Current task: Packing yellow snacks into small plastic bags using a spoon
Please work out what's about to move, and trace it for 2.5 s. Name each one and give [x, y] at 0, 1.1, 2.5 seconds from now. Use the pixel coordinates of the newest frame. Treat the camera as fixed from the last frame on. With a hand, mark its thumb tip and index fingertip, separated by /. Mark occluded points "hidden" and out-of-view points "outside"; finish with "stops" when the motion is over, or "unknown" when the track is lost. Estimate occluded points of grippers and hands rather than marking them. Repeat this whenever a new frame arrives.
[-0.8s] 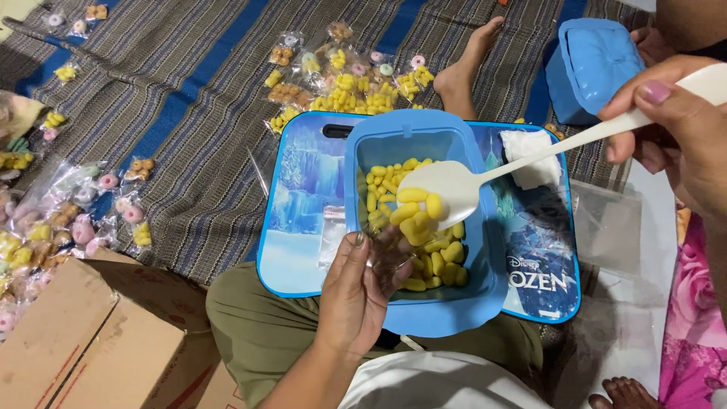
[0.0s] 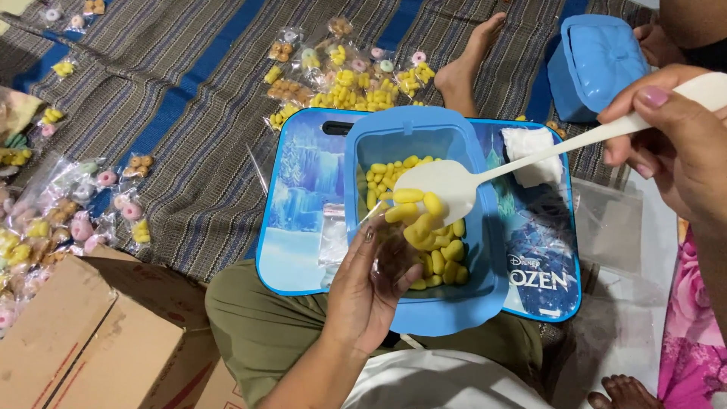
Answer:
white plastic spoon: [534, 158] [543, 158] [507, 237]
small clear plastic bag: [392, 242] [403, 236] [355, 222]
spoonful of yellow snacks: [416, 214] [421, 204] [345, 236]
left hand: [369, 236]/[384, 214] [384, 221]/[401, 194] [317, 230]/[347, 208]
right hand: [650, 93]/[612, 110] [679, 92]/[638, 106] [561, 260]/[544, 249]

